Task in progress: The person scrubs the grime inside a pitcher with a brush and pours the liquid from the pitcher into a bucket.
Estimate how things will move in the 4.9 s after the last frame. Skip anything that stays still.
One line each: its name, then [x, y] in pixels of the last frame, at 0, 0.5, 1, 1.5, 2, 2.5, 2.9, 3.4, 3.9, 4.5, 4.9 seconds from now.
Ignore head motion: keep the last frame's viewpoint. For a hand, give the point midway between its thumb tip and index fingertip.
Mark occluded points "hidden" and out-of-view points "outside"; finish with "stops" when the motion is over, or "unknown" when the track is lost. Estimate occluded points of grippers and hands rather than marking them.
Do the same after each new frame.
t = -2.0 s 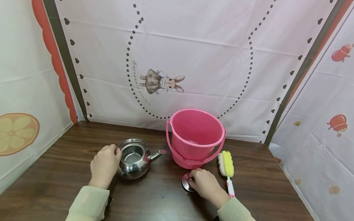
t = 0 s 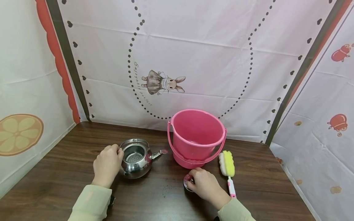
right hand: [182, 179] [180, 176] [176, 174] [172, 173] [169, 173] [166, 173] [163, 173] [160, 172] [157, 172] [152, 170] [148, 169]

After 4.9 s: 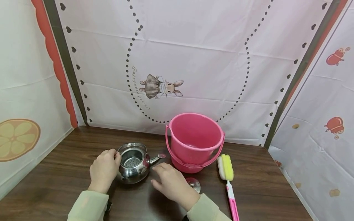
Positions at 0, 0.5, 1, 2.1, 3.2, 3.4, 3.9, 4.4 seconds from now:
right hand: [146, 173] [141, 171] [138, 171] [129, 170] [124, 168] [123, 167] [124, 167] [126, 165]

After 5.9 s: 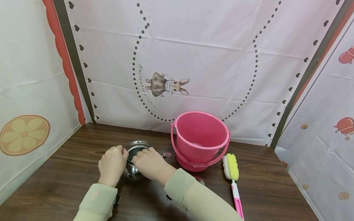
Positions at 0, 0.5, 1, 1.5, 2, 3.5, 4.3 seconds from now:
right hand: [131, 161] [132, 160] [132, 159] [134, 156] [134, 155] [137, 160] [139, 162]

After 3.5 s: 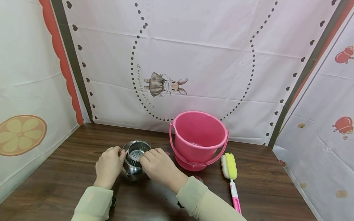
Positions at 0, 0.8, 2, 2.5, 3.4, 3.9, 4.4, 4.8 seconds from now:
perforated steel strainer cup: [139, 153] [141, 155] [146, 158] [149, 159] [155, 160] [159, 162] [162, 163] [164, 165]
right hand: [136, 160] [138, 162] [142, 165] [144, 167] [150, 168] [153, 170] [157, 172] [160, 173]

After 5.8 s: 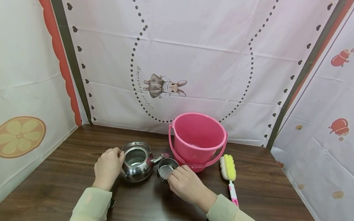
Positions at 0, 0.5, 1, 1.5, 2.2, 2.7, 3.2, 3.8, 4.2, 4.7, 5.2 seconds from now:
perforated steel strainer cup: [168, 169] [169, 171] [170, 173] [172, 176] [173, 178] stops
right hand: [162, 178] [164, 180] [165, 182] [166, 185] [168, 187] [168, 187] [169, 188] [169, 188] [169, 188] [168, 189] [171, 186]

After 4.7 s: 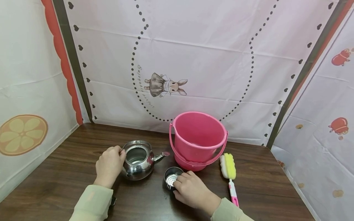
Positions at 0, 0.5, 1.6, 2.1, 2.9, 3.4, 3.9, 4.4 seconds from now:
right hand: [169, 188] [172, 184] [197, 182] [202, 182] [212, 181] [221, 188] [225, 196] [227, 201]

